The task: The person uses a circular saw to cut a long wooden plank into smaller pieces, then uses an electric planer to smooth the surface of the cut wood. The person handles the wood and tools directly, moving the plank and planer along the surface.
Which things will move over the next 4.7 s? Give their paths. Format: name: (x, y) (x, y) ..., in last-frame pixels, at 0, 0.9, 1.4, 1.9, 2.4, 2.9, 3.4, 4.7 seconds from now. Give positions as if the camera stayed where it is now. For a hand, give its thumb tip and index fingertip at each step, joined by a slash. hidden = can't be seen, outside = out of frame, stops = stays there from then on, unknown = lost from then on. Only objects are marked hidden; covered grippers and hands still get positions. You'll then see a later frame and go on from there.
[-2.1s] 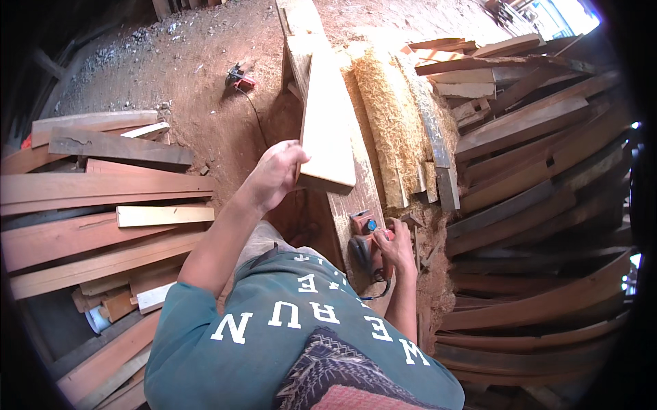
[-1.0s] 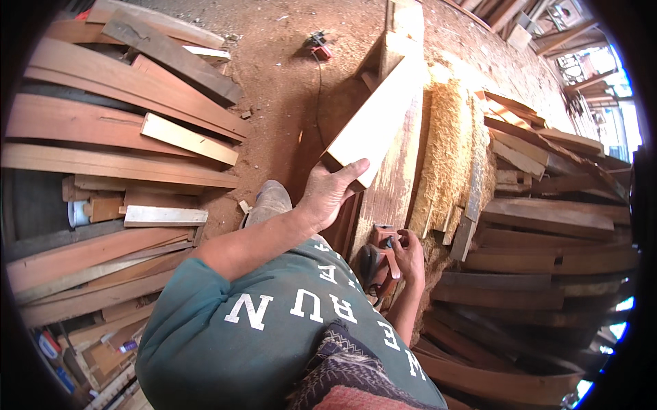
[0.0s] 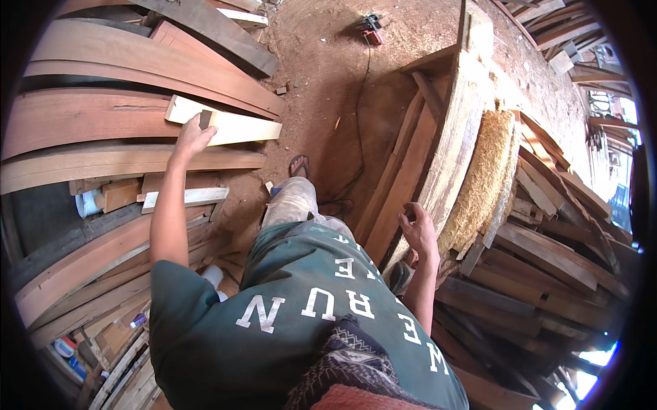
pale planed wooden block: (242, 127) (224, 125) stops
rough weathered wooden beam: (491, 188) (491, 188) (491, 188) (491, 188) (491, 188) (491, 188) (492, 180) (510, 197)
left hand: (212, 126)/(206, 118) (266, 179)/(261, 172) (280, 167)/(279, 162) (370, 195)/(371, 181) (397, 176)/(397, 166) (458, 149)/(456, 141) (495, 101)/(485, 88) (516, 115)/(503, 104)
right hand: (401, 215)/(407, 206) (386, 215)/(391, 206) (411, 276)/(426, 272) (390, 296)/(401, 289) (426, 262)/(425, 263) (426, 245)/(416, 245) (430, 255)/(427, 253) (463, 267)/(454, 267)

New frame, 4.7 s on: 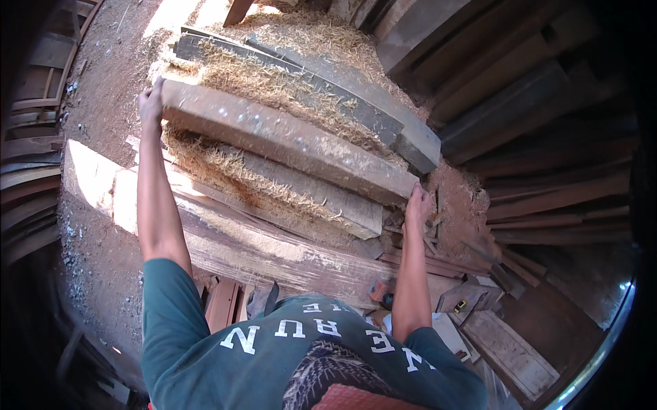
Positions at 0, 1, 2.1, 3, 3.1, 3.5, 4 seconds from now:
rough weathered wooden beam: (287, 139) (241, 262) (228, 253) (215, 242) (219, 240) (223, 235) (239, 242)
left hand: (160, 76)/(157, 91) (139, 261)/(145, 260) (263, 280)/(240, 265) (275, 291)/(268, 275) (276, 295)/(270, 276) (288, 296)/(273, 276) (284, 295)/(273, 284)
right hand: (416, 184)/(412, 189) (354, 277)/(367, 257) (320, 302)/(315, 279) (308, 304)/(304, 263) (314, 296)/(308, 249) (316, 287)/(303, 243) (330, 292)/(324, 264)

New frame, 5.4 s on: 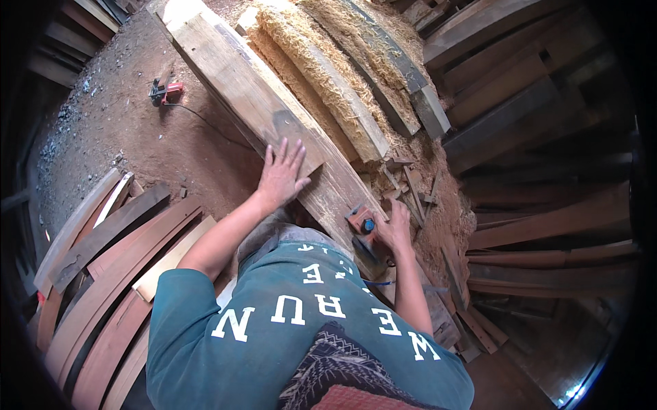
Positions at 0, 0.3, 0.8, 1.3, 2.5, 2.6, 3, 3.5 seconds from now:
electric planer with blue knob: (370, 235) (375, 239) (371, 236) (330, 174) (193, 17) (196, 23) (254, 92) (303, 134)
left hand: (307, 180)/(302, 148) (315, 228)/(318, 204) (310, 191)/(299, 160) (282, 182)/(266, 151) (205, 169)/(201, 166) (202, 145)/(197, 141) (256, 97)/(251, 78) (297, 137)/(300, 126)
right hand: (376, 216)/(391, 197) (378, 258)/(393, 235) (377, 243)/(378, 228) (342, 194)/(346, 185) (191, 9)/(193, 10) (196, 15)/(195, 16) (279, 112)/(277, 105) (329, 160)/(325, 144)

